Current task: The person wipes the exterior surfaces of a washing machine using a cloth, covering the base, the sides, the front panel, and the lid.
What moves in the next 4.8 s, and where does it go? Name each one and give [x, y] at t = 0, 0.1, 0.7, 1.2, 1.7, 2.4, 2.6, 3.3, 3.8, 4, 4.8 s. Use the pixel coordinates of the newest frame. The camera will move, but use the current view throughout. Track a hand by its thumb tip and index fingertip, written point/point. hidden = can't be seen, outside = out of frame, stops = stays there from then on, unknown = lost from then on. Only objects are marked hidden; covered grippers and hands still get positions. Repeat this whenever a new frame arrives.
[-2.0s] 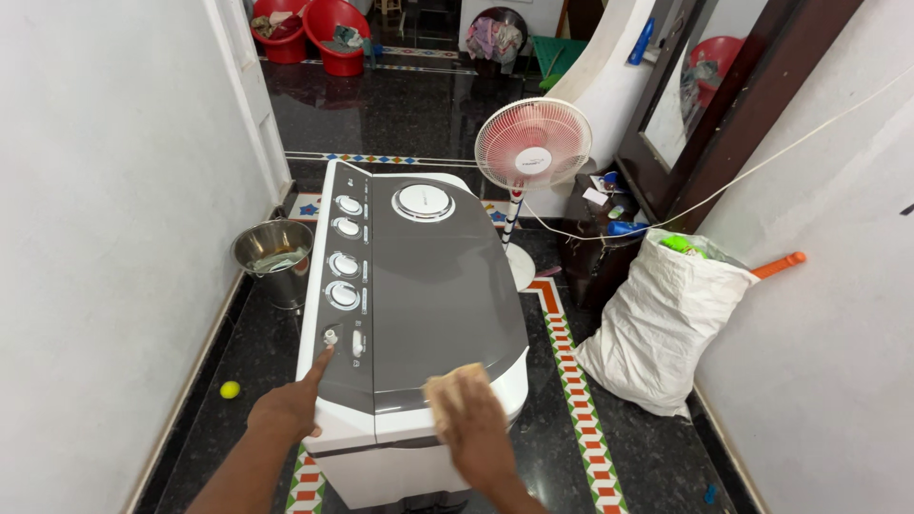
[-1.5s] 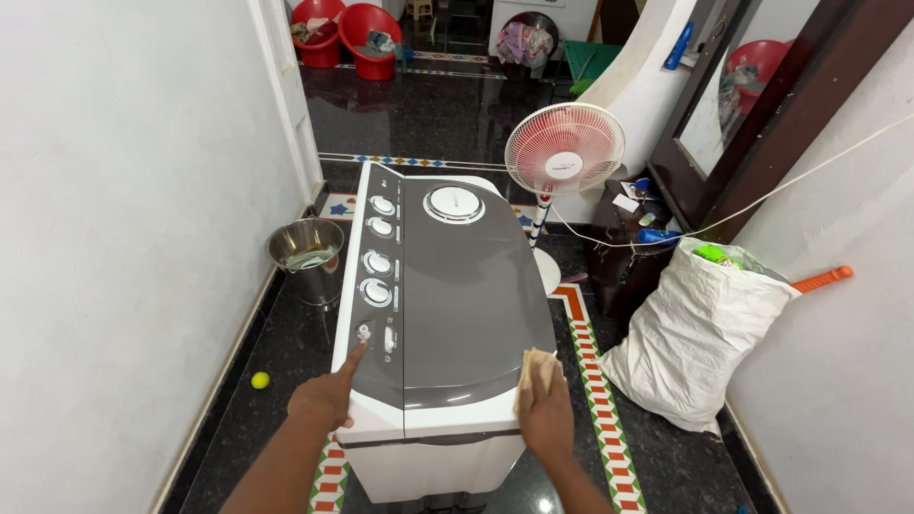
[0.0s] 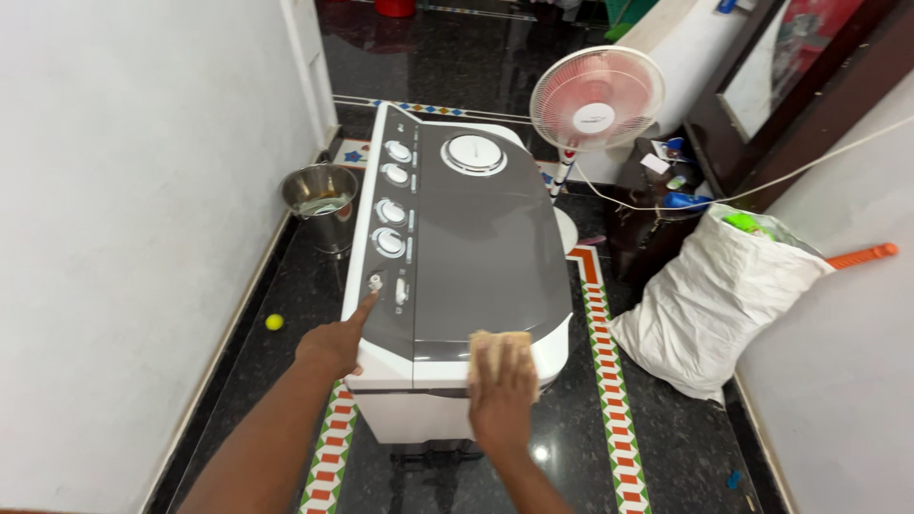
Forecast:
beige cloth: [501, 357] [467, 364] [521, 389] [453, 390] [403, 399] [463, 408] [437, 414] [519, 401] [497, 414] [546, 396] [544, 353]
left hand: [355, 371]/[372, 291] [354, 373]/[371, 291] [344, 398]/[365, 309] [357, 395]/[376, 309] [361, 385]/[379, 305] [362, 400]/[380, 318] [363, 401]/[380, 318] [355, 399]/[370, 313] [352, 399]/[366, 313] [351, 401]/[365, 314] [337, 403]/[355, 317]
right hand: [474, 374]/[484, 341] [443, 390]/[444, 352] [496, 419]/[507, 378] [422, 423]/[429, 376] [366, 428]/[398, 389] [424, 420]/[475, 397] [409, 451]/[428, 396] [489, 434]/[515, 383] [462, 430]/[514, 414] [520, 412]/[550, 390] [530, 370]/[545, 343]

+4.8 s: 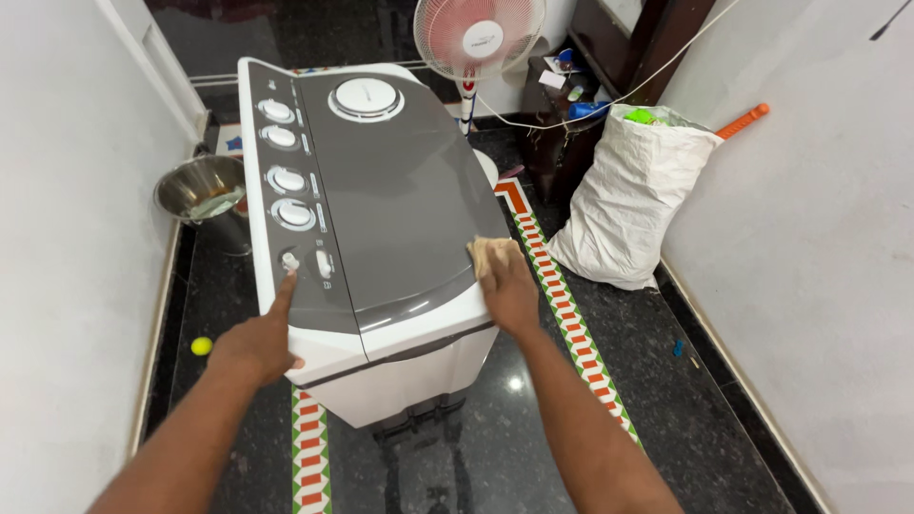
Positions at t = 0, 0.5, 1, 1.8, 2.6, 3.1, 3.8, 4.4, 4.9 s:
beige cloth: [493, 256] [522, 279] [502, 248] [497, 282] [518, 271] [510, 287] [538, 256] [507, 314] [465, 304]
left hand: [298, 367]/[287, 274] [433, 372]/[424, 291] [443, 358]/[435, 273] [431, 328]/[424, 257] [452, 232]/[430, 190] [458, 247]/[433, 205] [456, 272]/[433, 232] [448, 272]/[426, 232] [390, 333]/[387, 320]
right hand: [484, 275]/[491, 247] [533, 283]/[526, 278] [509, 252]/[513, 231] [506, 292]/[492, 281] [503, 285]/[538, 250] [485, 299]/[517, 275] [548, 266]/[537, 240] [502, 328]/[521, 302] [452, 324]/[463, 295]

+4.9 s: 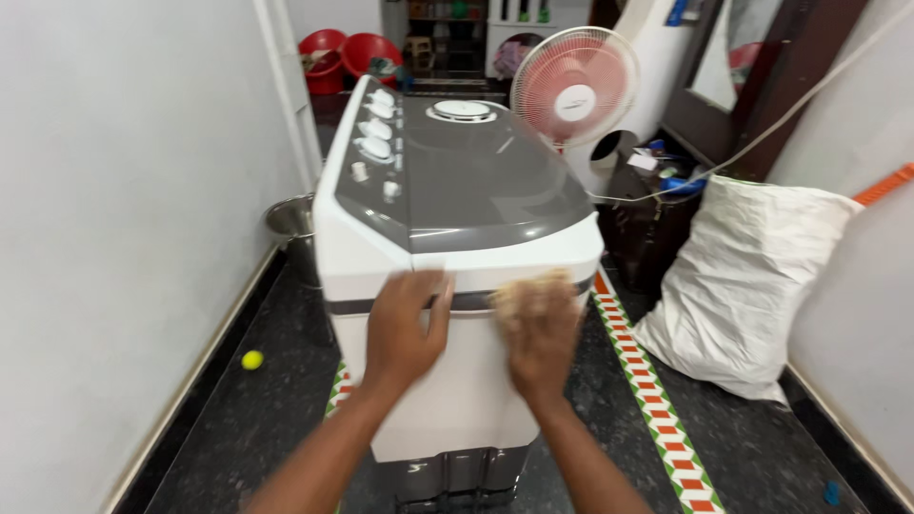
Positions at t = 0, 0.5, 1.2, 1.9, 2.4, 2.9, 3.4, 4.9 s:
beige cloth: [533, 296] [410, 318] [494, 291] [365, 316] [379, 272] [412, 342] [382, 359] [366, 361]
left hand: [442, 298]/[440, 284] [351, 305]/[325, 285] [360, 321]/[340, 304] [375, 316]/[364, 324] [409, 286]/[390, 255] [439, 358]/[416, 330] [414, 362]/[378, 346] [376, 366]/[340, 359]
right hand: [517, 321]/[531, 284] [402, 348]/[382, 320] [482, 317]/[479, 285] [447, 301]/[451, 260] [446, 283]/[454, 248] [448, 285]/[458, 250] [447, 289]/[459, 255] [449, 292]/[460, 260]

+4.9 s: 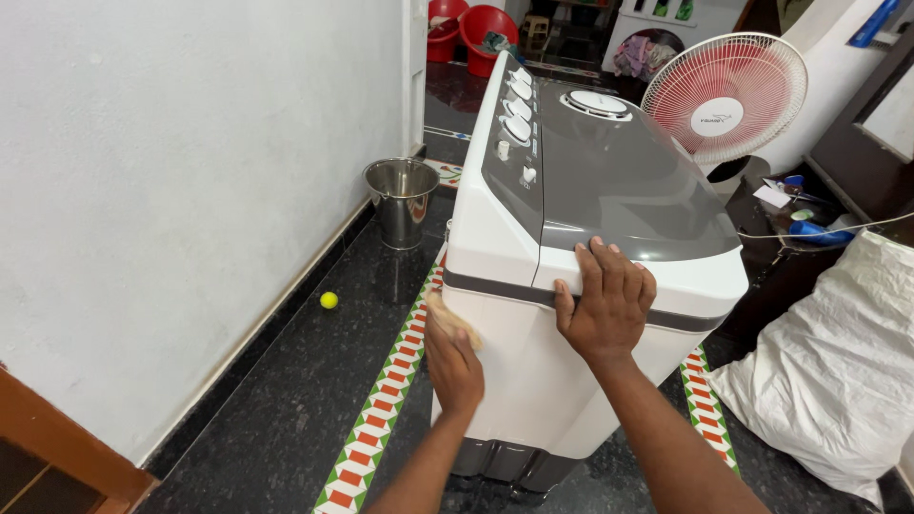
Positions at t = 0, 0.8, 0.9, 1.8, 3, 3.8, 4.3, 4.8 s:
beige cloth: [453, 320] [433, 305] [443, 315] [455, 293] [511, 328] [587, 329] [597, 324] [607, 322]
left hand: [462, 327]/[429, 310] [429, 315]/[428, 305] [442, 324]/[428, 301] [479, 318]/[457, 285] [510, 366]/[535, 331] [545, 280]/[554, 237] [551, 269]/[540, 221] [544, 264]/[535, 221]
right hand: [561, 278]/[582, 247] [558, 271]/[581, 240] [559, 272]/[582, 240] [558, 274]/[580, 242] [583, 313]/[586, 273] [589, 331]/[595, 316] [556, 314]/[568, 310] [578, 335]/[589, 313]

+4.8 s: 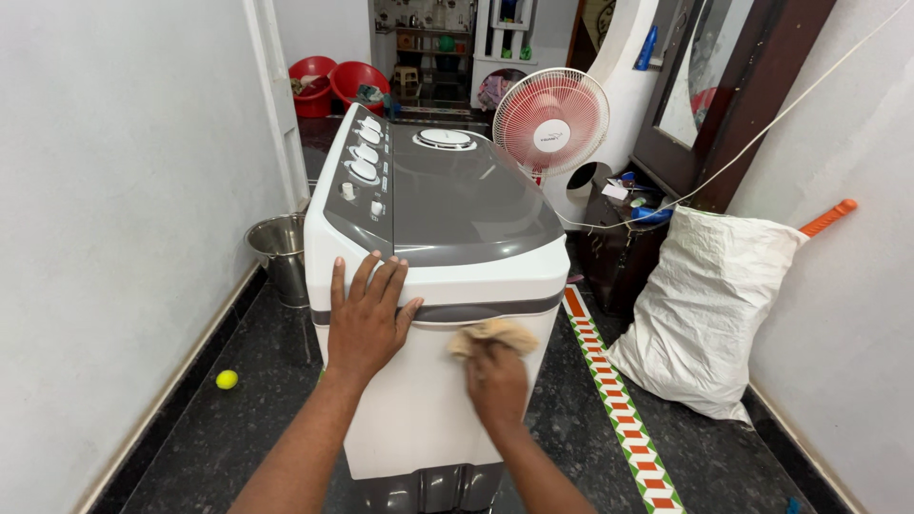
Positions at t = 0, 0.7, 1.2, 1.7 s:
beige cloth: [491, 338] [522, 344] [568, 306] [554, 334]
left hand: [419, 300]/[402, 262] [426, 299]/[403, 259] [487, 327]/[448, 264] [489, 329]/[450, 266]
right hand: [470, 357]/[474, 334] [500, 364]/[524, 343] [562, 315]/[578, 296] [550, 345]/[568, 319]

